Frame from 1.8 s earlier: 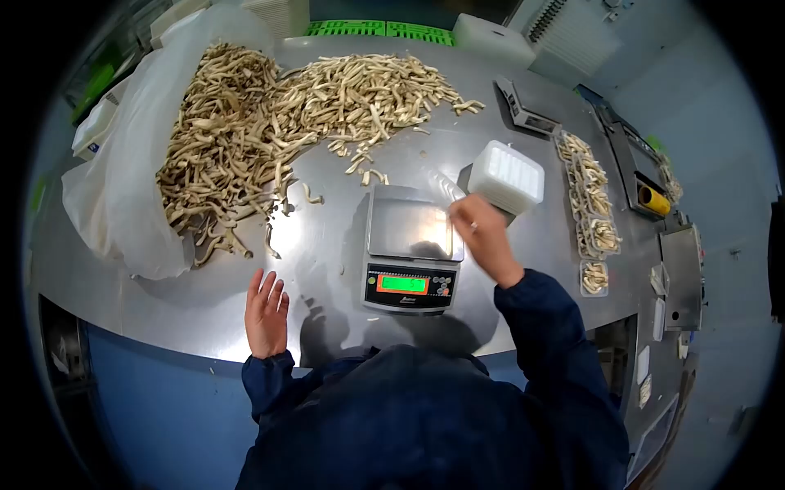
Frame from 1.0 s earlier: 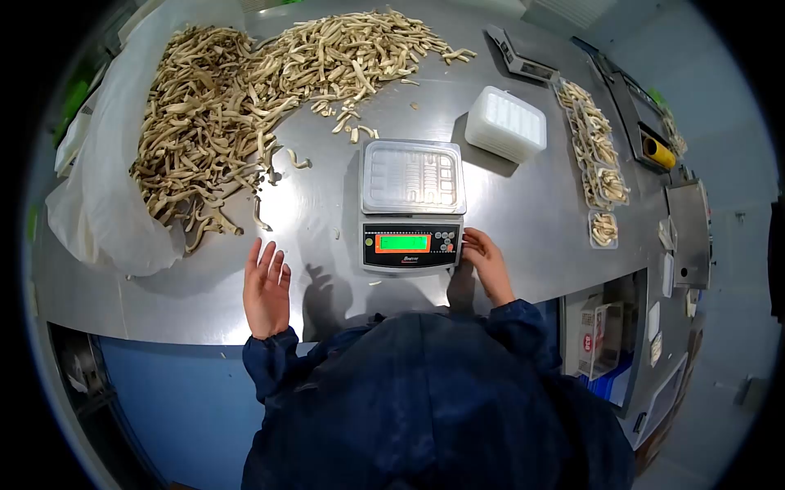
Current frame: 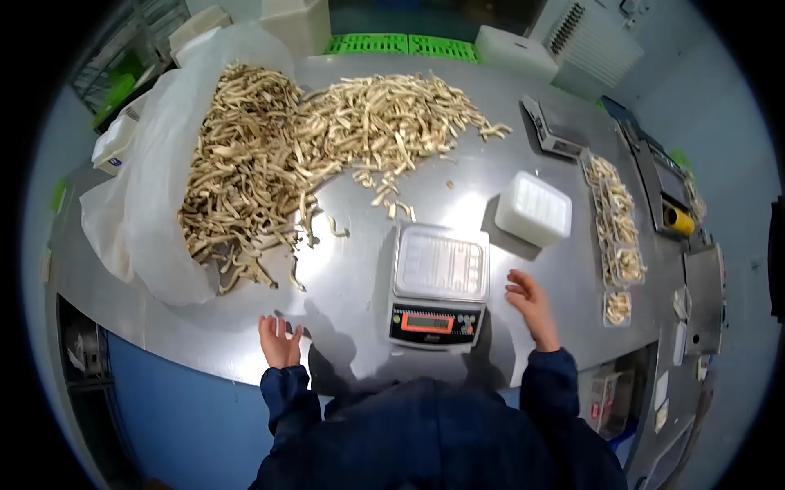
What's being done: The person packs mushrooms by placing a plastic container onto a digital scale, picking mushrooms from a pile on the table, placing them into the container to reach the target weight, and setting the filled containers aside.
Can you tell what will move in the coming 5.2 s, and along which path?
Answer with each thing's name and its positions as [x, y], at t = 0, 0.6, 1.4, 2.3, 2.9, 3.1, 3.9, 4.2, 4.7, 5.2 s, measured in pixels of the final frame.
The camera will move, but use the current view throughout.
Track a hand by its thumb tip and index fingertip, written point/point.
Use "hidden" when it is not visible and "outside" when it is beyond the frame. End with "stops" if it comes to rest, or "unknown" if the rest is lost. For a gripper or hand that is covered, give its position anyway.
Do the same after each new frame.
bunch of pale mushrooms: hidden hidden [378, 141] [343, 132] [359, 124] [380, 128] [434, 271] [445, 276] stops
bunch of long-stemmed mushrooms: hidden hidden [367, 147] [336, 156] [318, 171] [304, 187] [317, 227] [307, 266] [312, 305] [304, 309]
single brown-capped mushroom: hidden hidden hidden hidden hidden hidden [458, 312] [461, 353] [456, 367] [449, 301]
left hand: [267, 318]/[265, 313] [293, 194]/[299, 190] [367, 144]/[373, 140] [320, 147]/[330, 144] [307, 169]/[323, 175] [294, 183]/[309, 186] [304, 223]/[324, 220] [296, 261]/[311, 257] [302, 301]/[315, 296] [294, 307]/[306, 299]
right hand: [507, 297]/[511, 273] [452, 133]/[457, 138] [377, 141]/[376, 144] [348, 122]/[347, 117] [369, 113]/[361, 114] [395, 127]/[382, 127] [470, 263]/[458, 232] [520, 286]/[517, 282] [454, 373]/[463, 369] [463, 304]/[466, 297]

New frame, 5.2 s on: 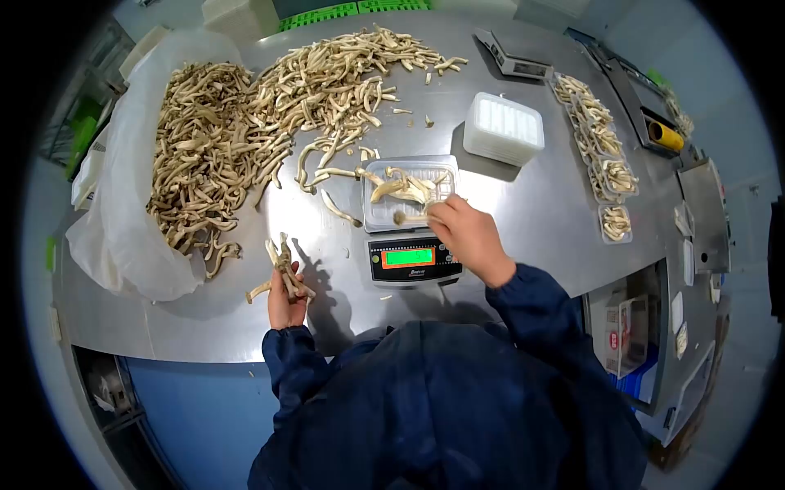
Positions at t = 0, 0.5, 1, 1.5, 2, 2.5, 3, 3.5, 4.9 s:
bunch of long-stemmed mushrooms: [285, 269] [280, 277] [274, 274] [269, 276] [268, 281] [307, 233] [307, 250] [298, 261] [288, 277]
left hand: [274, 269]/[285, 259] [269, 278]/[281, 267] [264, 275]/[275, 264] [258, 282]/[269, 269] [258, 286]/[268, 274] [295, 234]/[313, 213] [303, 246]/[312, 233] [296, 255]/[305, 242] [282, 273]/[291, 261]
right hand: [433, 224]/[435, 215] [463, 207]/[460, 197] [458, 203]/[455, 198] [386, 165]/[390, 160] [373, 172]/[379, 167] [339, 247]/[334, 232] [424, 184]/[424, 179] [438, 174]/[434, 170] [387, 179]/[390, 171]

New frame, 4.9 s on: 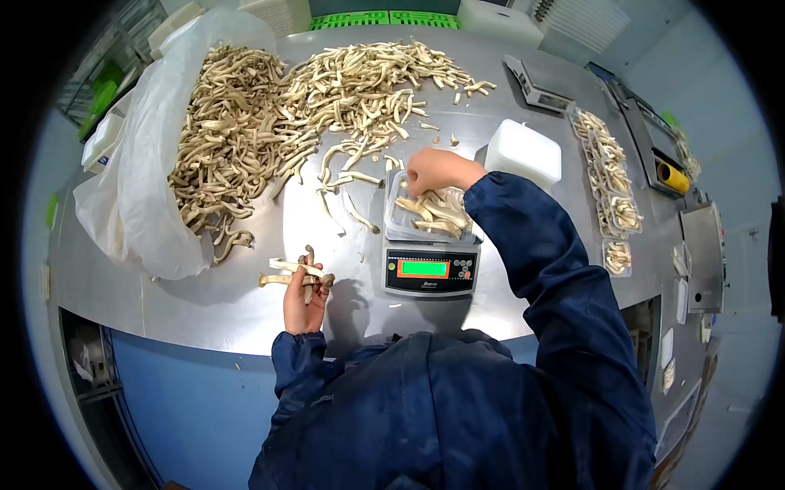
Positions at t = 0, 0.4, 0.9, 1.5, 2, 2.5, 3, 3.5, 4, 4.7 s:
clear plastic container: [429, 209] [429, 209] [426, 214] [437, 219] [445, 216] [434, 217] stops
bunch of pale mushrooms: [429, 209] [429, 209] [427, 216] [437, 221] [448, 223] [435, 218] [434, 215] stops
bunch of long-stemmed mushrooms: [303, 273] [303, 276] [344, 265] [370, 249] [400, 215] [368, 251] [383, 259] [387, 262] [393, 264] [375, 257]
left hand: [298, 268]/[308, 258] [299, 271]/[309, 259] [342, 260]/[357, 252] [374, 242]/[392, 236] [411, 213]/[425, 211] [379, 251]/[390, 249] [390, 261]/[405, 257] [396, 265]/[409, 258] [413, 266]/[423, 256] [394, 255]/[400, 255]
right hand: [415, 190]/[417, 183] [440, 178]/[441, 176] [432, 195]/[438, 195] [433, 193]/[428, 188] [448, 203]/[444, 203] [470, 184]/[470, 187] [463, 190]/[455, 186] [453, 227]/[446, 223] [421, 279]/[426, 281] [470, 224]/[469, 214]

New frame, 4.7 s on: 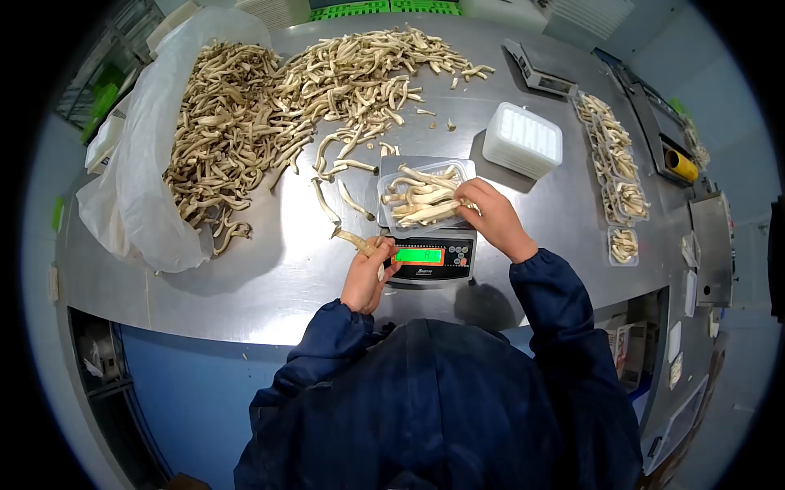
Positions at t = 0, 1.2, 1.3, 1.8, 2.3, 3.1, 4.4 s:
bunch of long-stemmed mushrooms: [363, 244] [353, 274] [360, 274] [323, 229] [320, 203] stops
left hand: [384, 241]/[391, 242] [385, 292]/[398, 274] [389, 296]/[402, 282] [326, 243]/[328, 238] [363, 211]/[348, 183] [429, 235]/[382, 185] [430, 228]/[402, 163]
right hand: [462, 209]/[461, 198] [450, 220]/[455, 217] [450, 198]/[455, 193] [522, 232]/[521, 230] [491, 186]/[491, 178] [469, 165]/[466, 165] [440, 199]/[440, 175]

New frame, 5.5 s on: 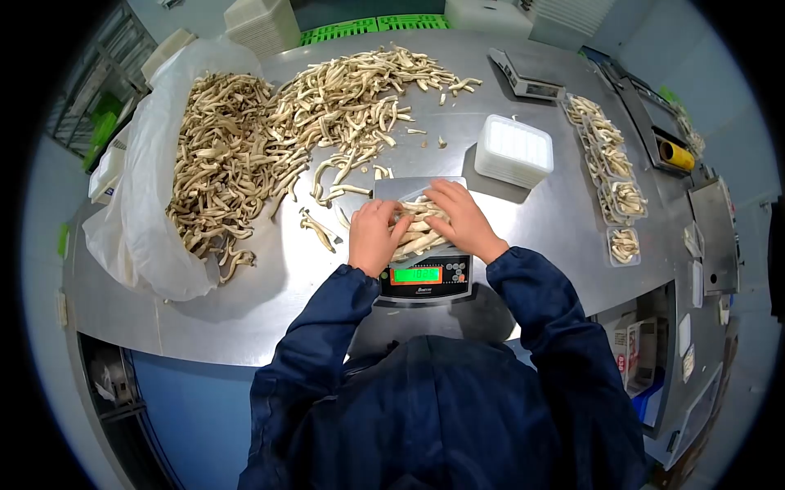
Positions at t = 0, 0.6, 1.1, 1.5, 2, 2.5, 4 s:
bunch of pale mushrooms: [416, 225] [412, 223] [410, 223] [416, 221] [416, 221] [416, 222] [438, 228]
left hand: [408, 219]/[399, 213] [396, 213]/[387, 211] [387, 211]/[382, 204] [318, 268]/[317, 261] [359, 269]/[342, 249] [386, 252]/[361, 232] [422, 233]/[428, 225]
right hand: [430, 219]/[429, 192] [422, 221]/[426, 194] [424, 219]/[426, 193] [507, 205]/[502, 203] [490, 193]/[481, 193] [436, 187]/[429, 183] [448, 201]/[443, 199]

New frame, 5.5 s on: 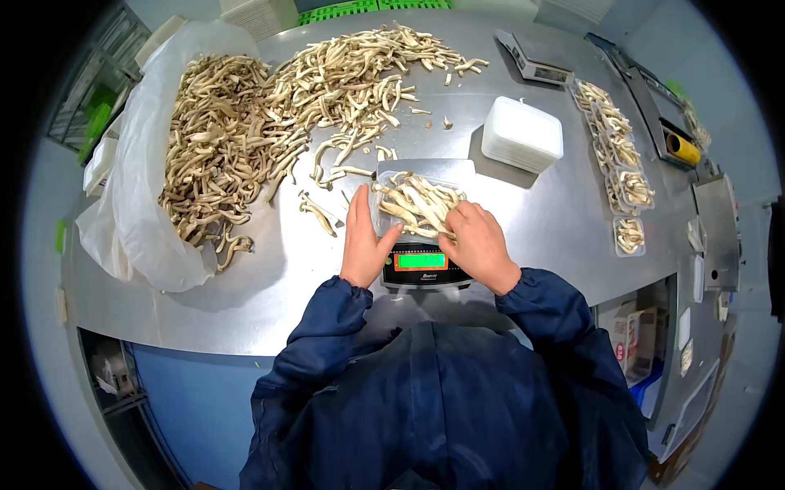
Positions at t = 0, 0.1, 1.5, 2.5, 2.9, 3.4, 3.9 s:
clear plastic container: [420, 206] [418, 206] [422, 212] [647, 238] stops
bunch of pale mushrooms: [420, 206] [418, 206] [423, 212] [650, 239] stops
left hand: [397, 225]/[367, 186] [396, 222]/[367, 183] [343, 279]/[322, 256] [349, 258]/[335, 228] [341, 259]/[324, 231] [305, 276]/[280, 255] [297, 285]/[273, 266]
right hand: [447, 235]/[454, 228] [445, 230]/[454, 226] [450, 191]/[449, 189] [640, 256]/[640, 255] [647, 247]/[644, 247] [540, 150]/[546, 150] [544, 144]/[547, 145]

